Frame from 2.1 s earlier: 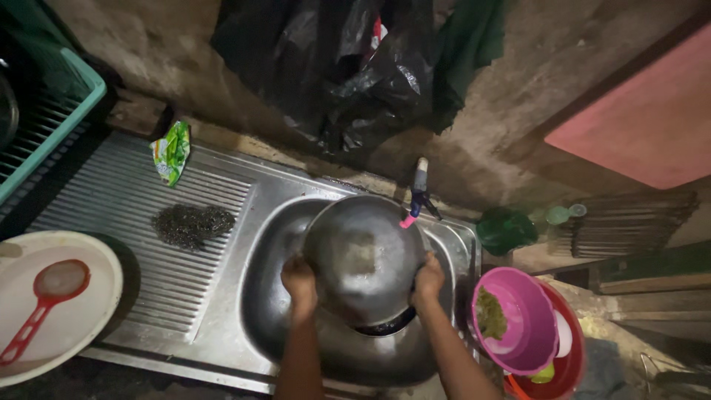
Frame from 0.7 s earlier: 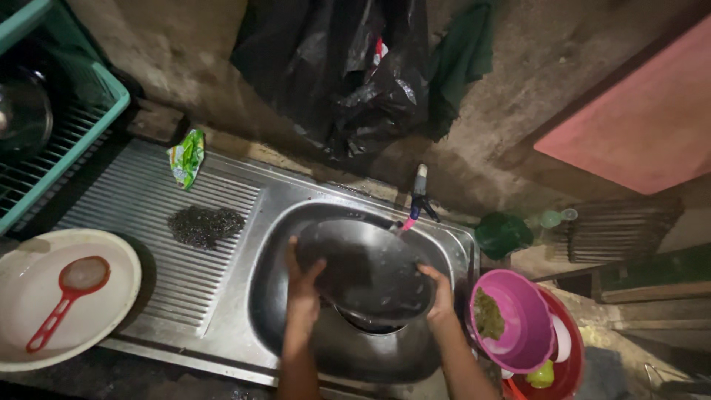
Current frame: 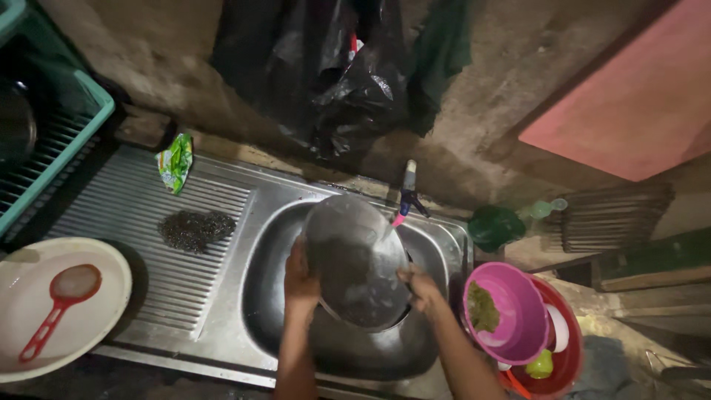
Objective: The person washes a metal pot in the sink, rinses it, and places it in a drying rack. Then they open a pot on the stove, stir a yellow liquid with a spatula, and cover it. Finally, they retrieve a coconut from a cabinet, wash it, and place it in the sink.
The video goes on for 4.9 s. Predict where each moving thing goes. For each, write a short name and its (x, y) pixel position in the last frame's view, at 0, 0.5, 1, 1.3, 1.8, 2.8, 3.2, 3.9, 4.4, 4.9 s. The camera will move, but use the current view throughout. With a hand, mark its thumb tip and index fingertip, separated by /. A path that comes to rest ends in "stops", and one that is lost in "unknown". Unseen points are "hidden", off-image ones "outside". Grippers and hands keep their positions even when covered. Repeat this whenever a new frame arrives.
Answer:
round metal wok: (355, 262) (398, 255) (388, 267) (362, 255) (400, 258) (399, 263) (380, 261) (363, 257) (366, 261) (370, 265)
left hand: (318, 271)/(302, 238) (346, 272)/(341, 258) (333, 266)/(330, 260) (318, 259)/(316, 235) (352, 254)/(342, 234) (345, 241)/(343, 240) (340, 278)/(335, 264) (340, 281)/(326, 261) (342, 288)/(327, 268) (344, 288)/(327, 269)
right hand: (400, 269)/(398, 267) (456, 245)/(459, 237) (441, 268)/(440, 256) (402, 261)/(406, 257) (447, 266)/(448, 259) (450, 266)/(446, 259) (408, 247)/(422, 216) (383, 277)/(383, 247) (332, 279)/(329, 249) (355, 237)/(372, 210)

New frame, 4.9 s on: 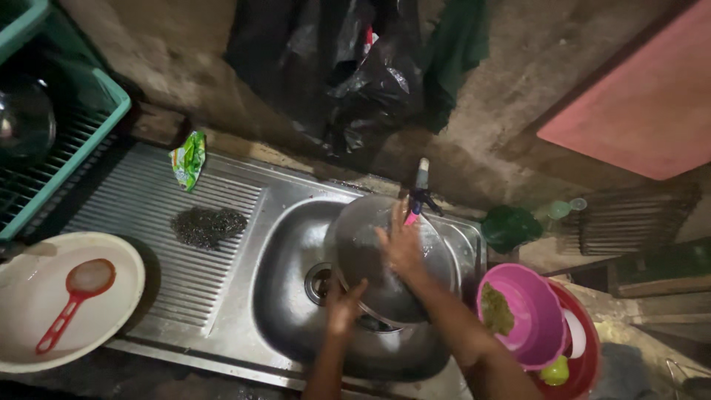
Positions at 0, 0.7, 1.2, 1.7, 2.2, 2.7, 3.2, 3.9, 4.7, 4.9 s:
round metal wok: (391, 260) (389, 258) (388, 260) (398, 262) (386, 258) (429, 251) (444, 266) (389, 254) (401, 259) (384, 256)
left hand: (364, 282)/(347, 262) (358, 281)/(346, 261) (347, 284)/(345, 269) (356, 277)/(349, 260) (350, 275)/(347, 260) (380, 246)/(364, 230) (405, 251)/(394, 227) (344, 265)/(350, 263) (357, 270)/(362, 260) (330, 266)/(343, 266)
right hand: (377, 230)/(395, 203) (391, 240)/(400, 209) (340, 287)/(332, 252) (360, 220)/(378, 195) (422, 286)/(416, 255) (479, 272)/(480, 255) (496, 275)/(490, 272) (392, 232)/(407, 207) (367, 236)/(375, 216) (334, 305)/(332, 276)

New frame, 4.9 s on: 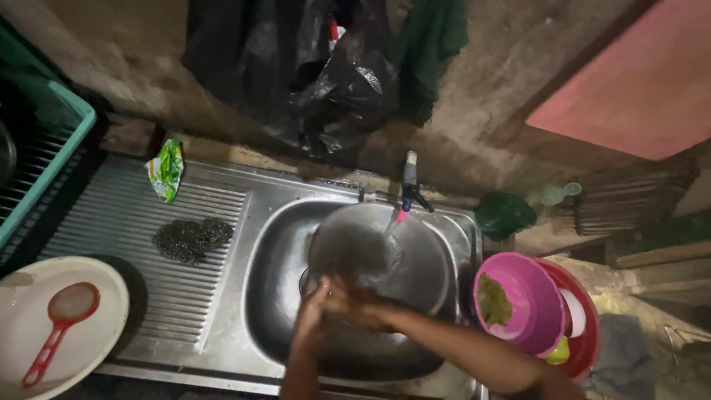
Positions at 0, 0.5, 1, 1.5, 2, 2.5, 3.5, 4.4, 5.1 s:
round metal wok: (380, 264) (339, 267) (394, 249) (363, 254) (315, 265) (352, 303) outside (602, 278) (538, 262)
left hand: (326, 278)/(340, 276) (295, 265)/(278, 248) (333, 267)/(324, 263) (304, 266)/(314, 265) (253, 290)/(266, 281) (296, 318)/(307, 325) outside outside/(554, 381) (481, 399)/(484, 381)
right hand: (333, 318)/(329, 288) (414, 250)/(399, 241) (453, 265)/(432, 260) (423, 253)/(410, 253) (412, 200)/(423, 189) (403, 252)/(413, 236) outside (598, 309)/(617, 283) (503, 294)/(509, 265)

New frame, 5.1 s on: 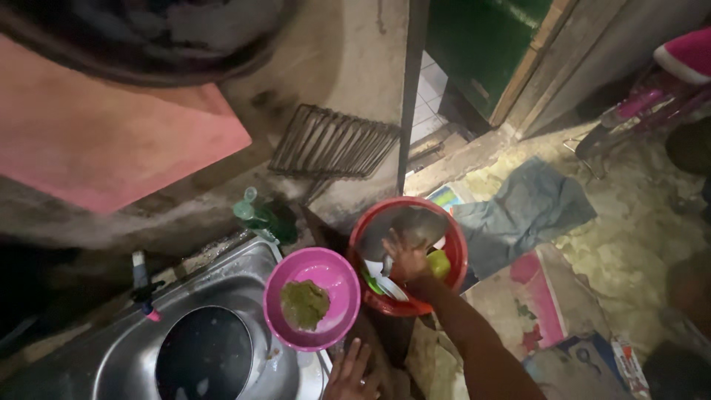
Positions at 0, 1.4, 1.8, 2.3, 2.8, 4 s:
round metal wok: (398, 230) (382, 316) hidden hidden hidden hidden
left hand: (378, 393)/(375, 376) outside outside outside outside outside
right hand: (389, 269)/(384, 240) outside/(316, 373) outside outside outside outside

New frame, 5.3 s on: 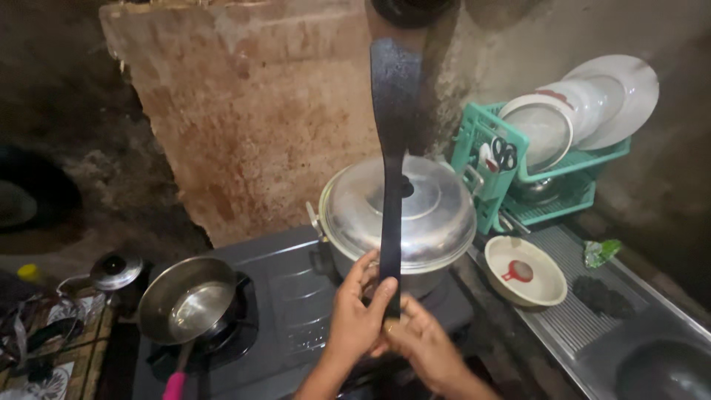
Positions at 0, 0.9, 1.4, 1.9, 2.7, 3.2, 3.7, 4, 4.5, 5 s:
black spatula: (392, 178) (534, 185) (526, 182) (491, 184) (447, 243) (439, 256) (431, 231) (434, 225) (472, 232) (447, 256)
large aluminum pot lid with black knob: (400, 211) (392, 206) (393, 201) (365, 149) (314, 304) (322, 310) (332, 288) (332, 293) (326, 283) (318, 264)
left hand: (393, 286)/(381, 256) (401, 189)/(401, 176) (399, 175)/(392, 167) (341, 164)/(331, 152) (296, 313)/(288, 299) (297, 319)/(288, 310) (298, 299)/(291, 291) (295, 298)/(288, 290) (296, 289)/(291, 280) (289, 263)/(282, 254)
right hand: (391, 319)/(382, 300) (572, 243)/(563, 231) (568, 240)/(554, 214) (575, 236)/(560, 200) (493, 237)/(488, 227) (458, 253)/(454, 245) (438, 238)/(434, 225) (435, 230)/(437, 222) (464, 228)/(465, 217) (449, 246)/(450, 239)

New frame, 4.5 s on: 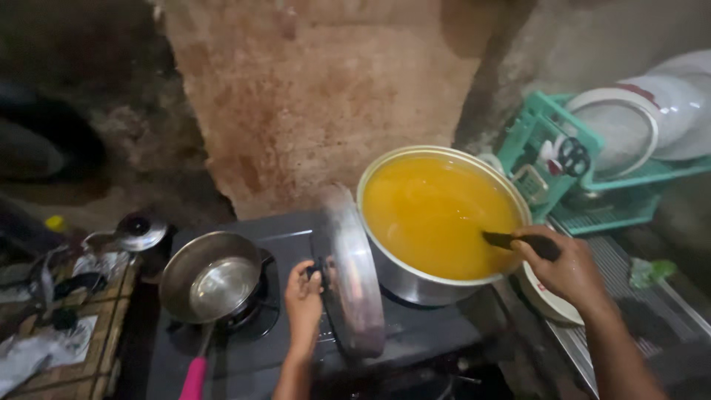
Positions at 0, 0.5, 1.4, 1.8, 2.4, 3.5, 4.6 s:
black spatula: (517, 242) (491, 259) (490, 231) (520, 258) (497, 285) (540, 245) (492, 266)
large aluminum pot lid with black knob: (349, 271) (344, 249) stops
left hand: (319, 276)/(314, 265) (314, 246)/(308, 236) (309, 248)/(300, 237) (366, 337)/(364, 331) (394, 339)/(387, 326) (389, 340)/(376, 333) (389, 342)/(376, 333)
right hand: (517, 246)/(519, 233) (496, 265)/(497, 256) (490, 235)/(494, 222) (520, 261)/(524, 250) (498, 288)/(500, 274) (541, 249)/(546, 237) (493, 271)/(494, 256)

